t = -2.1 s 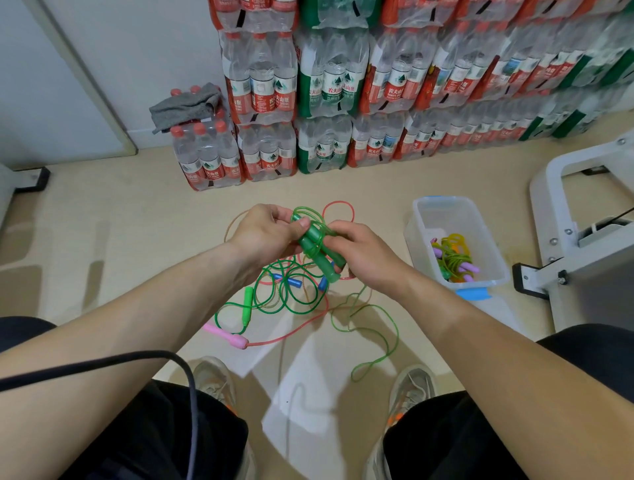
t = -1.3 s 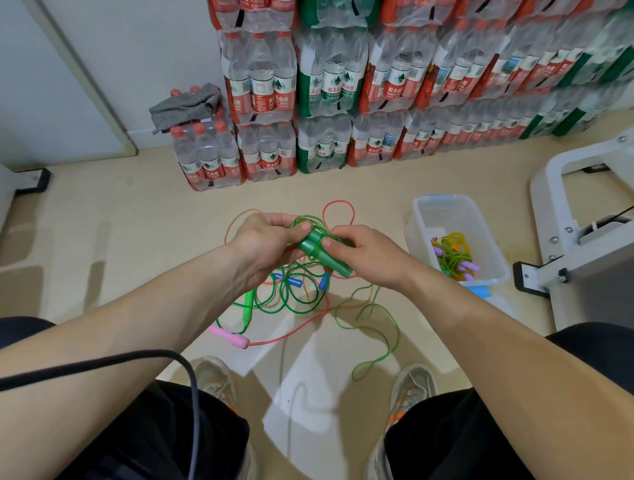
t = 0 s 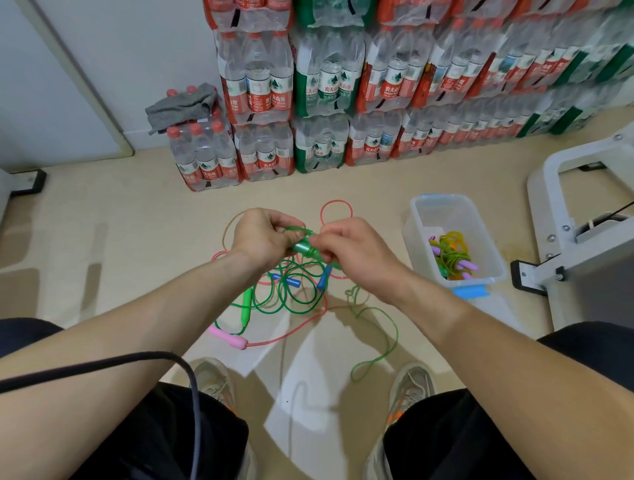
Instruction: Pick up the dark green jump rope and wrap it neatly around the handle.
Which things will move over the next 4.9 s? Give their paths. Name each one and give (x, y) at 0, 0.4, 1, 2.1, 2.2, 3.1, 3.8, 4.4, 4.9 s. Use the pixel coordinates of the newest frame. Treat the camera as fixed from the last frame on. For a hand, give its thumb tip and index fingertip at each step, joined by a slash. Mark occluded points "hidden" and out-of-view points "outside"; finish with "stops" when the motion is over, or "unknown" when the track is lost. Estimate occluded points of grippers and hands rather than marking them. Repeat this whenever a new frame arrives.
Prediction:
dark green jump rope: (309, 247) (305, 251) (343, 254) (344, 261) (346, 259) (311, 218) (347, 231) (302, 205) (348, 238)
left hand: (297, 235)/(302, 232) (288, 245)/(298, 240) (328, 242)/(334, 236) (334, 251)/(333, 244) (334, 251)/(336, 247) (302, 211)/(300, 201) (327, 223)/(332, 218) (288, 197)/(284, 189) (328, 227)/(332, 219)
right hand: (308, 237)/(330, 260) (288, 273)/(305, 293) (353, 206)/(349, 225) (359, 200)/(353, 220) (360, 197)/(357, 216) (306, 249)/(323, 270) (354, 226)/(355, 228) (309, 247)/(316, 265) (348, 215)/(354, 219)

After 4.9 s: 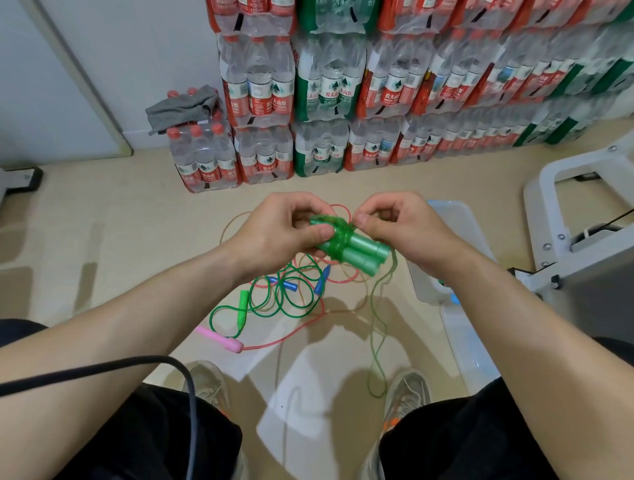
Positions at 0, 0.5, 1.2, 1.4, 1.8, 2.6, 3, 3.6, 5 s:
dark green jump rope: (347, 242) (303, 205) (338, 235) (326, 213) (289, 201) (313, 207) (310, 231) (332, 244) (326, 244)
left hand: (327, 231)/(331, 224) (288, 203)/(283, 198) (318, 223)/(321, 216) (305, 208)/(311, 203) (274, 191)/(270, 185) (290, 201)/(294, 197) (297, 222)/(296, 216) (313, 231)/(318, 225) (306, 229)/(309, 226)
right hand: (347, 220)/(353, 224) (313, 244)/(318, 272) (345, 216)/(352, 221) (338, 230)/(335, 244) (306, 241)/(313, 264) (331, 238)/(326, 260) (302, 257)/(325, 279) (345, 228)/(353, 235) (346, 236)/(354, 239)

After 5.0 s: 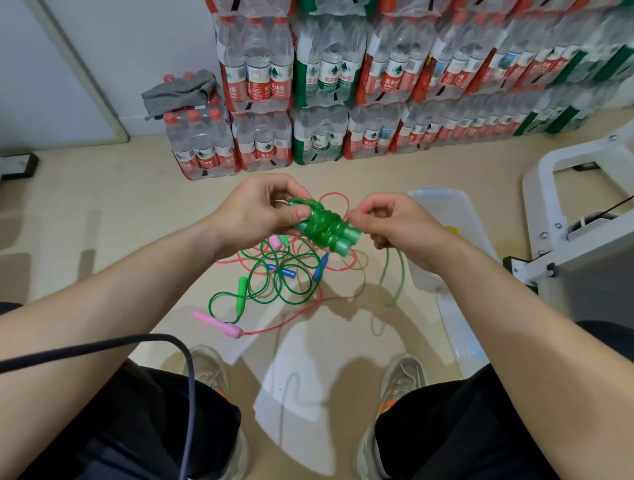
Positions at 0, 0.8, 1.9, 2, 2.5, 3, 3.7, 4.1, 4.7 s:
dark green jump rope: (324, 227) (317, 207) (310, 249) (310, 247) (305, 248) (298, 272) (304, 257) (306, 255) (312, 263)
left hand: (304, 213)/(307, 208) (295, 194)/(293, 190) (334, 266)/(326, 248) (326, 260)/(323, 243) (320, 249)/(319, 245) (317, 260)/(324, 257) (317, 236)/(322, 237) (319, 227)/(327, 234) (329, 227)/(327, 240)
right hand: (344, 219)/(352, 223) (336, 231)/(328, 222) (331, 269)/(329, 268) (338, 267)/(329, 263) (337, 252)/(337, 249) (333, 246)/(326, 243) (319, 232)/(325, 247) (323, 228)/(327, 237) (325, 244)/(324, 247)

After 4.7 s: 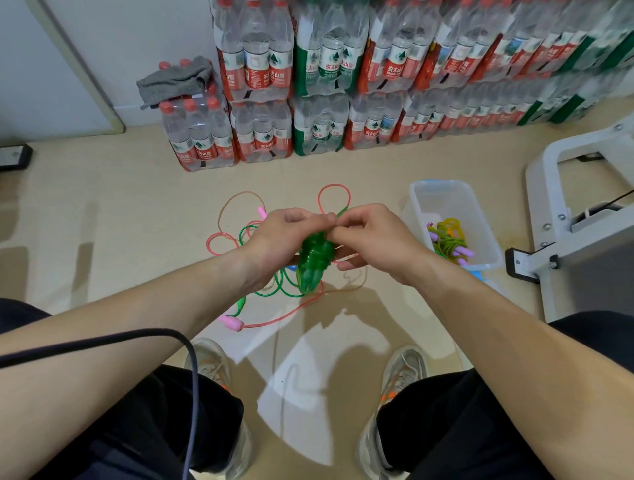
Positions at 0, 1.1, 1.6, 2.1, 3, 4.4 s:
dark green jump rope: (315, 256) (323, 258) (332, 254) (324, 241) (313, 242) (327, 255)
left hand: (332, 219)/(330, 232) (311, 224)/(324, 237) (314, 221)/(322, 226) (306, 205)/(308, 213) (305, 214)/(304, 224) (311, 235)/(322, 233)
right hand: (328, 236)/(327, 239) (327, 231)/(339, 243) (326, 224)/(329, 235) (313, 216)/(305, 232) (314, 212)/(305, 234) (339, 203)/(332, 212)

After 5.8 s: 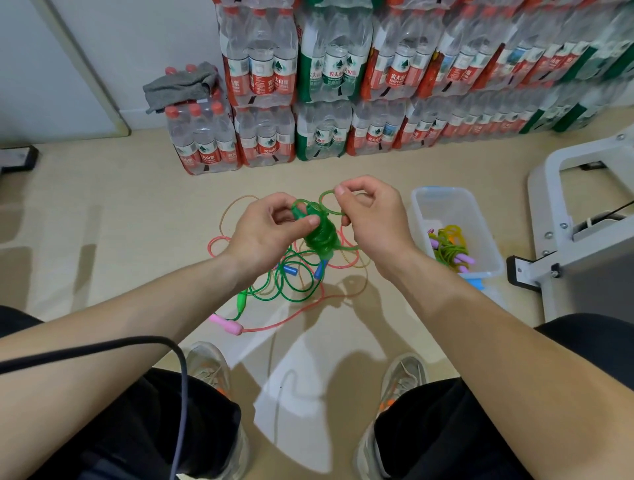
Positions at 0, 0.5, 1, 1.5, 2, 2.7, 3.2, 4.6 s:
dark green jump rope: (319, 232) (325, 238) (318, 241) (316, 245) (311, 252) (323, 255) (325, 252) (330, 256)
left hand: (315, 221)/(308, 219) (318, 218)/(322, 216) (314, 221)/(317, 219) (314, 223)/(313, 223) (315, 232)/(317, 227) (327, 242)/(310, 236) (305, 201)/(292, 217) (296, 243)/(249, 235)
right hand: (339, 187)/(338, 193) (335, 192)/(339, 196) (327, 207)/(320, 210) (327, 212)/(330, 215) (326, 227)/(320, 228) (330, 235)/(317, 226) (313, 267)/(311, 239) (325, 278)/(326, 256)

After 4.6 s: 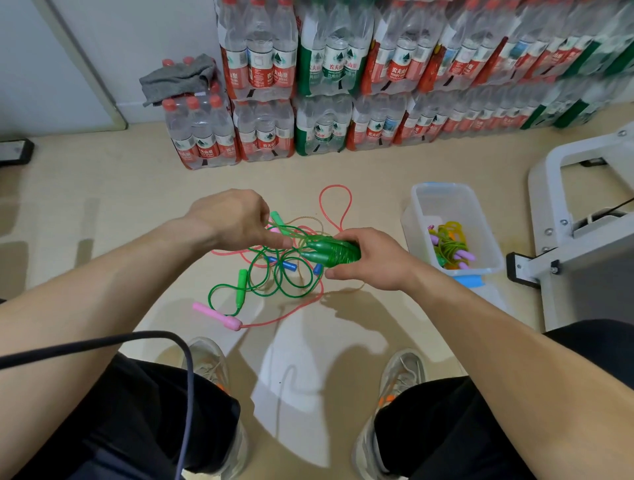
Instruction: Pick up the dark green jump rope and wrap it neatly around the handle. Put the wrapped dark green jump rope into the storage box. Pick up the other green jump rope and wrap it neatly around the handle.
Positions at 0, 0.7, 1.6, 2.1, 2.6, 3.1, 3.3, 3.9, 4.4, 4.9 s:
dark green jump rope: (330, 251) (335, 245) (439, 245) (457, 234) (429, 213) stops
green jump rope with bright green handles: (276, 269) (276, 269) (276, 269) (276, 269) (276, 269) (276, 269) (276, 269) (251, 223) (246, 200) (193, 160)
left hand: (296, 238)/(248, 230) (308, 195)/(288, 210) (415, 203)/(404, 199) (437, 231)/(442, 228) (416, 218)/(419, 219) (328, 249)/(331, 257) (274, 269)/(284, 272) (250, 280)/(237, 273) (250, 247)/(241, 246) (252, 194)/(256, 182)
right hand: (325, 274)/(326, 252) (322, 265)/(332, 252) (456, 240)/(439, 225) (454, 230)/(464, 230) (435, 225)/(436, 220) (365, 244)/(359, 242) (323, 260)/(319, 267) (289, 282)/(285, 283) (294, 260)/(291, 262) (298, 206)/(301, 212)

